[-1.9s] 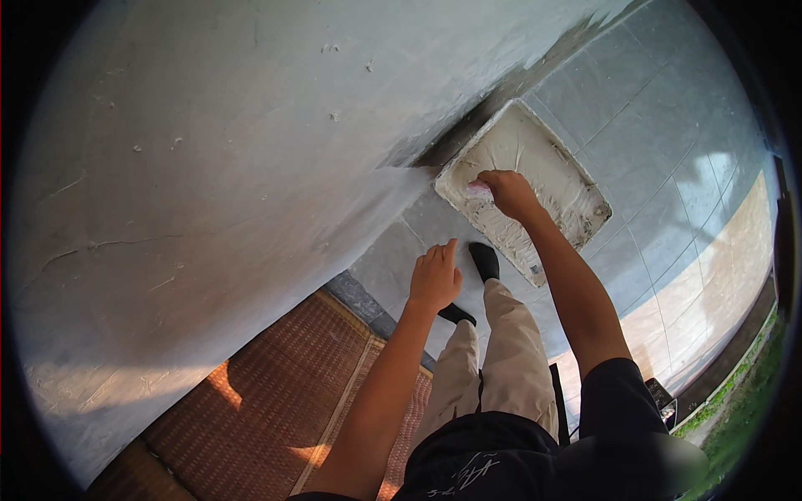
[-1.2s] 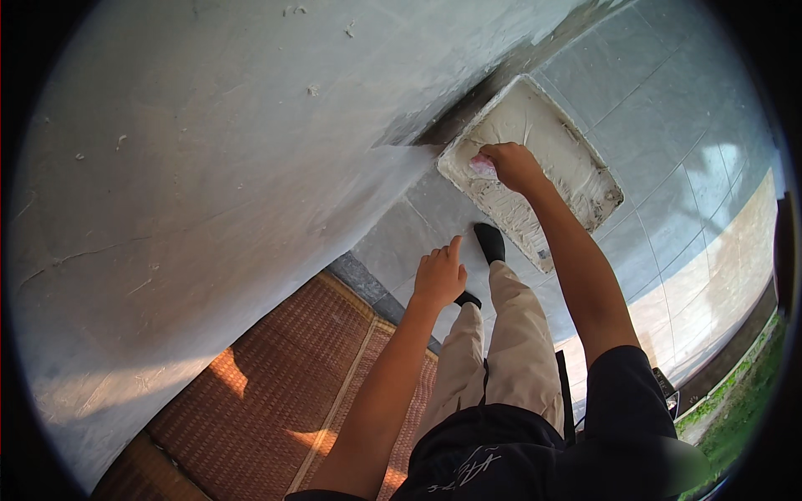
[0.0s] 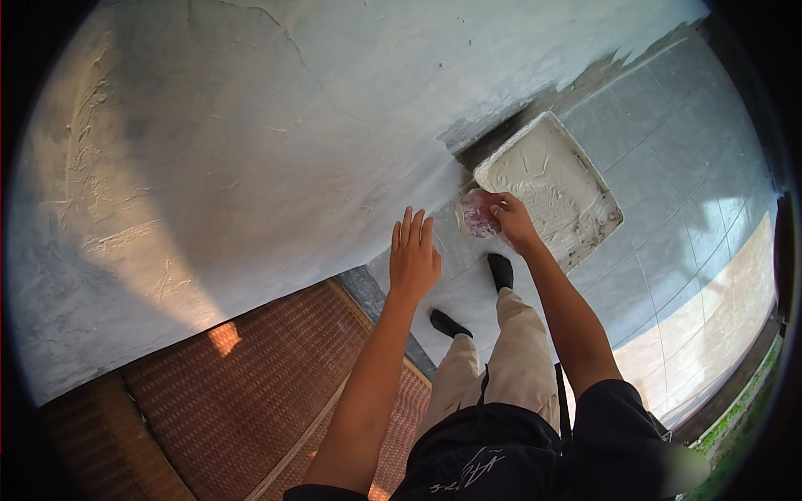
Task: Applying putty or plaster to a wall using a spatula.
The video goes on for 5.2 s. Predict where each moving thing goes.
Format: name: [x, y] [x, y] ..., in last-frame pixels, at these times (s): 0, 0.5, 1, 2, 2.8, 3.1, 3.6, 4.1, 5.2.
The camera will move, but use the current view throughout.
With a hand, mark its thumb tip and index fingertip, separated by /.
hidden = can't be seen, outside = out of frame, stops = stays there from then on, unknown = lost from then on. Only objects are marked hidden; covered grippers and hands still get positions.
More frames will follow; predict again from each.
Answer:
red plastic putty scraper: [477, 213] [398, 172] [183, 133] hidden hidden hidden hidden hidden hidden
left hand: [430, 249]/[428, 220] [337, 228]/[327, 197] [178, 222]/[124, 213] unknown
right hand: [489, 208]/[485, 201] [422, 171]/[409, 154] [206, 124]/[190, 101] unknown

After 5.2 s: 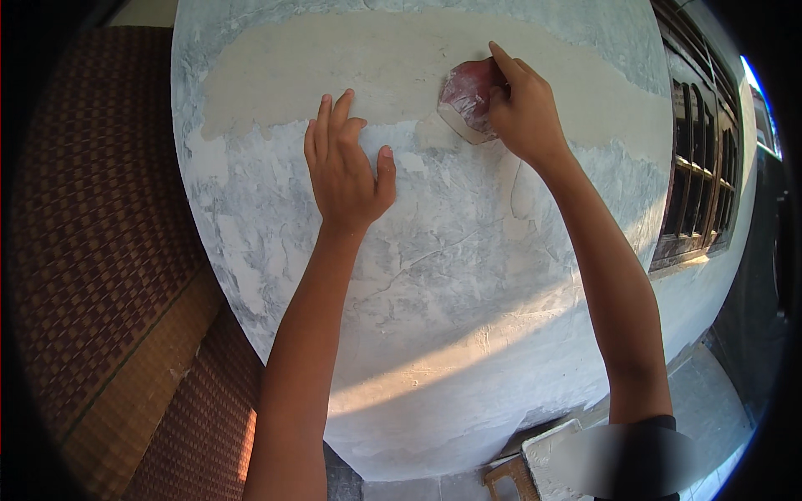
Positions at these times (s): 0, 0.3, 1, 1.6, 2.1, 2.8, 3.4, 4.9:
red plastic putty scraper: [471, 98] [474, 90] [464, 118] [494, 137] [463, 130] [488, 156] [485, 133] [534, 143]
right hand: [503, 94]/[496, 47] [502, 86]/[497, 41] [487, 127]/[505, 100] [511, 147]/[533, 133] [491, 142]/[512, 125] [505, 167]/[528, 152] [507, 144]/[531, 132] [547, 147]/[567, 131]

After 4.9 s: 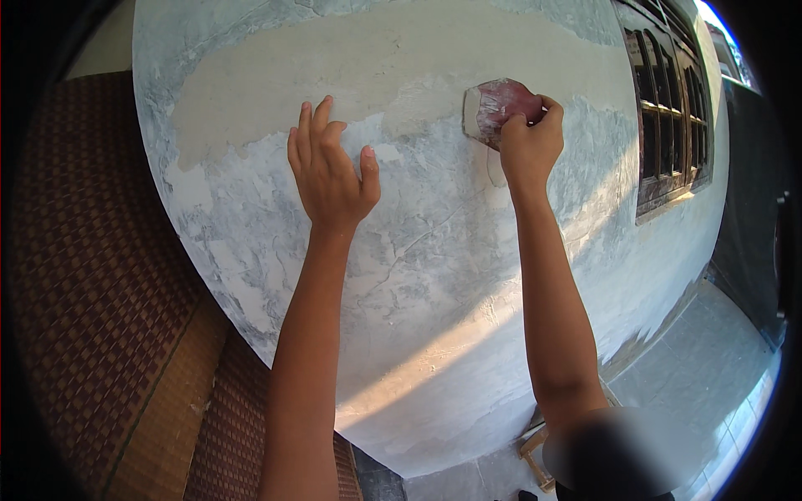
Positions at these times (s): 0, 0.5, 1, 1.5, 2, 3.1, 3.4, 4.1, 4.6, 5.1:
red plastic putty scraper: [499, 111] [500, 113] [503, 106] [521, 132] [569, 210] [616, 394] [612, 415] [604, 423] stops
right hand: [512, 113]/[528, 95] [515, 115]/[527, 95] [519, 113]/[536, 94] [539, 138]/[555, 116] [584, 214]/[592, 193] [624, 390]/[626, 385] [618, 413]/[619, 408] [609, 423]/[607, 420] stops

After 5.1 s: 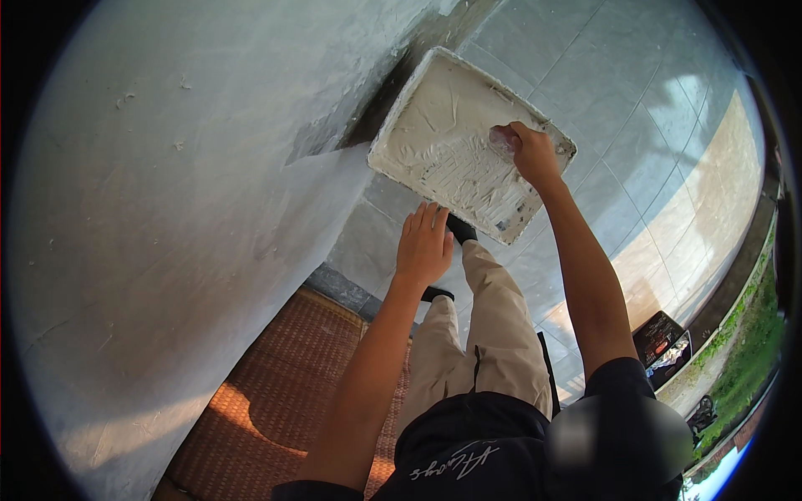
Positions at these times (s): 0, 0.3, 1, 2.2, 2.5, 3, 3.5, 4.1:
red plastic putty scraper: [504, 140] [506, 152] [452, 135] hidden hidden hidden hidden hidden
left hand: [448, 235]/[443, 208] [442, 241]/[437, 214] [363, 218]/[352, 182] unknown
right hand: [515, 137]/[507, 129] [517, 147]/[515, 136] [468, 131]/[459, 119] unknown

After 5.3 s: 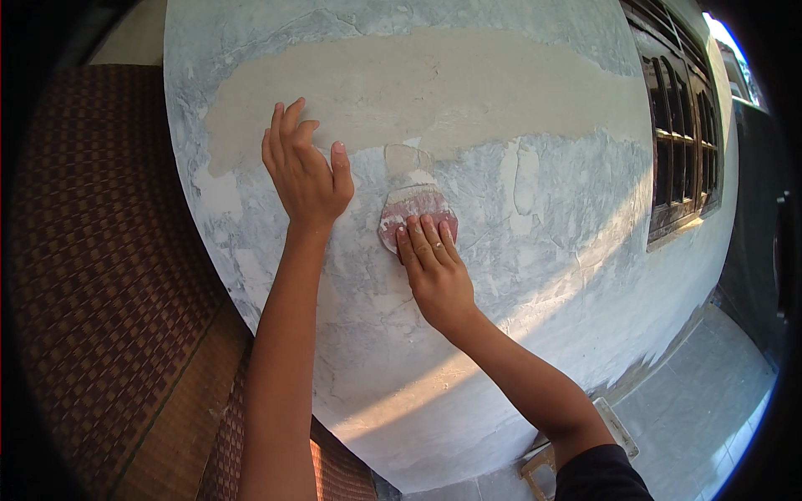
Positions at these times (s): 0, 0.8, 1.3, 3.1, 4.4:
red plastic putty scraper: [417, 215] [448, 163] [461, 143] [439, 125] [435, 114]
right hand: [413, 262]/[407, 229] [474, 161]/[475, 126] [487, 139]/[477, 101] [465, 110]/[434, 75] [465, 97]/[445, 58]

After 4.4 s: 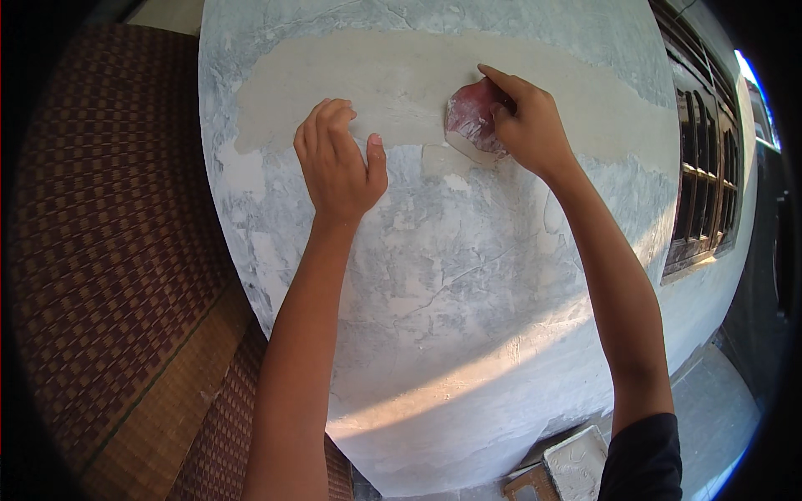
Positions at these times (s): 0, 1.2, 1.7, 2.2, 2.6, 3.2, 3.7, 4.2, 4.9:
red plastic putty scraper: [477, 119] [466, 121] [470, 126] [474, 126] [442, 128] [428, 118] [417, 114] [459, 83] [463, 115]
right hand: [510, 105]/[493, 64] [495, 110]/[475, 71] [503, 108]/[488, 67] [510, 110]/[499, 71] [475, 117]/[453, 76] [451, 94]/[391, 87] [429, 85]/[382, 78] [474, 76]/[442, 43] [490, 100]/[476, 67]

